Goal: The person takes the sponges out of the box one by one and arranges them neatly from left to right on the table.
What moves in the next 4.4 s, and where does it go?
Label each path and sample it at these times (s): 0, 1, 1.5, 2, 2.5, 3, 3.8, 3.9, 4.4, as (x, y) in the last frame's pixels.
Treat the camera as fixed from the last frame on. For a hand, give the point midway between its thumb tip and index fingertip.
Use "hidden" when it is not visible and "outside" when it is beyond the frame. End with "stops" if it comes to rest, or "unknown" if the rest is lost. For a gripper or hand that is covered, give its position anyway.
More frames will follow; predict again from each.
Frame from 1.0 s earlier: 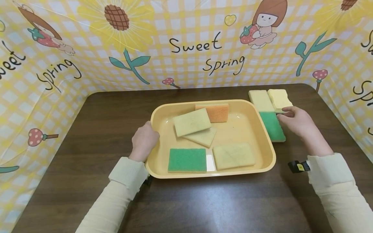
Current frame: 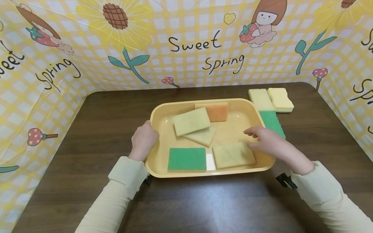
pale yellow sponge: (234, 155) (233, 155) (233, 156) (234, 157) (235, 159) (235, 157) (240, 143) (242, 141) (255, 130)
right hand: (239, 137) (233, 147) (235, 150) (236, 151) (237, 150) (238, 149) (247, 140) (248, 138) (263, 130)

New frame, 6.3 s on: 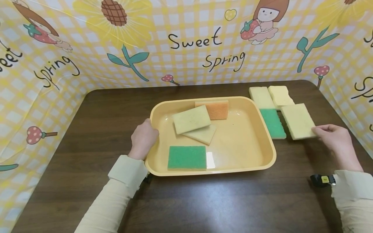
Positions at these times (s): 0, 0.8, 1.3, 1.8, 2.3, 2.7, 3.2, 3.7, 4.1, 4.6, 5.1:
pale yellow sponge: (298, 121) (294, 122) (293, 123) stops
right hand: (305, 129) (299, 130) (298, 131) (296, 132) (298, 132) (297, 132) (296, 131) (296, 131) (298, 128) (287, 115) (261, 113)

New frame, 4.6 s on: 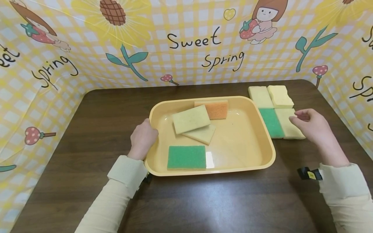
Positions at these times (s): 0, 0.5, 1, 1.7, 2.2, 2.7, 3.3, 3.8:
right hand: (286, 114) (260, 112) (226, 130) (198, 145) (193, 148) (190, 149) (192, 152) (191, 153)

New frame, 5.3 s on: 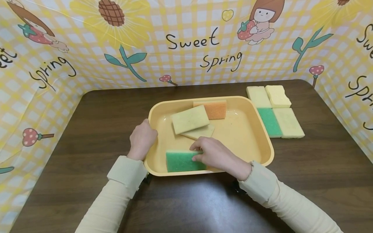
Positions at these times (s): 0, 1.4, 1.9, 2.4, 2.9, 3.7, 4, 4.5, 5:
green-topped sponge: (186, 161) (213, 127) (231, 123) (251, 119) (272, 132) (294, 137) (291, 145) (286, 157) (284, 158)
right hand: (185, 155) (217, 129) (233, 126) (254, 124) (276, 134) (297, 141) (295, 148) (287, 159) (285, 160)

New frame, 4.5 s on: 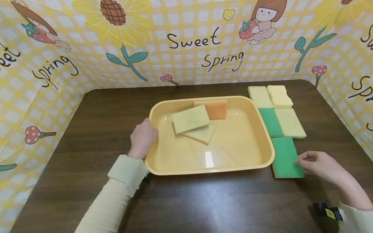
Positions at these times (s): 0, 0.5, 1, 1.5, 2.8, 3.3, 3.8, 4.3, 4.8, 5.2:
right hand: (288, 160) (286, 161) (285, 158) (285, 157) (248, 112) (211, 110) (197, 109) (192, 112) (193, 115) (191, 117)

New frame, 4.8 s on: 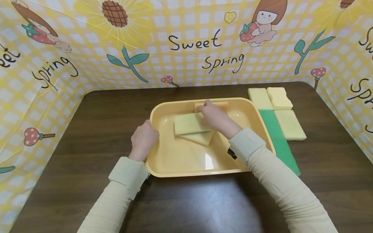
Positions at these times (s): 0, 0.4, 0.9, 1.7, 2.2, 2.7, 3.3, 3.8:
pale yellow sponge with dark underside: (193, 123) (193, 124) (193, 124) (194, 124) (196, 126) (196, 128) (206, 115) (237, 115)
right hand: (194, 117) (191, 118) (190, 119) (191, 120) (191, 119) (191, 120) (211, 113) (240, 113)

